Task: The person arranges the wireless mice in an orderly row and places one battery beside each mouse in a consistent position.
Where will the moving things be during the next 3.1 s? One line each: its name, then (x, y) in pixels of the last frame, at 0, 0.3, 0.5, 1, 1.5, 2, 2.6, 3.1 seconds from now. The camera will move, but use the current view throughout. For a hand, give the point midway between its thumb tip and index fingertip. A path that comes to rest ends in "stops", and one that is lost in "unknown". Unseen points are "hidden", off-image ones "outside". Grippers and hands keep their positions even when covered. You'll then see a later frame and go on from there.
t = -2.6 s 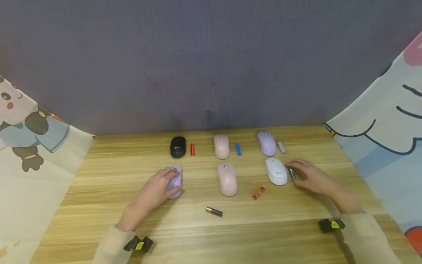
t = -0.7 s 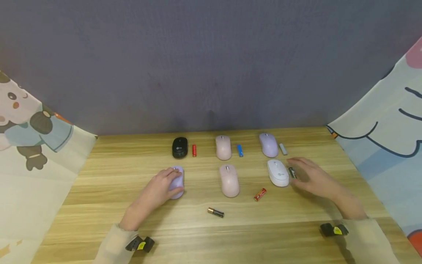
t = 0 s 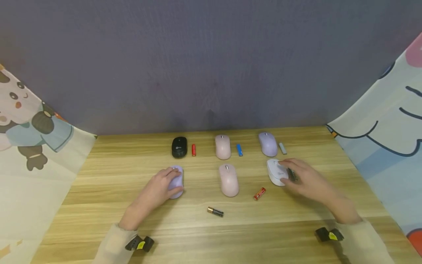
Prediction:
right hand: (284, 173) (279, 176) (276, 178) (269, 183) (261, 192) (259, 193) (259, 197) unknown

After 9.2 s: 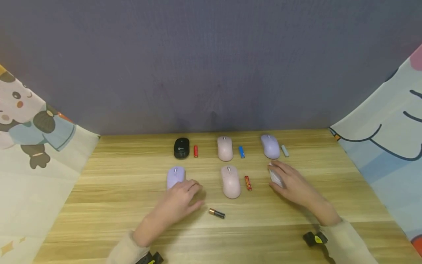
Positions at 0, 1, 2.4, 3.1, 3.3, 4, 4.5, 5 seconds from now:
black and copper battery: (217, 213) (219, 214) (214, 212) (207, 205) (205, 198) (195, 185) stops
left hand: (205, 197) (222, 216) (219, 215) (211, 207) (208, 200) (199, 186) (196, 185) (196, 185)

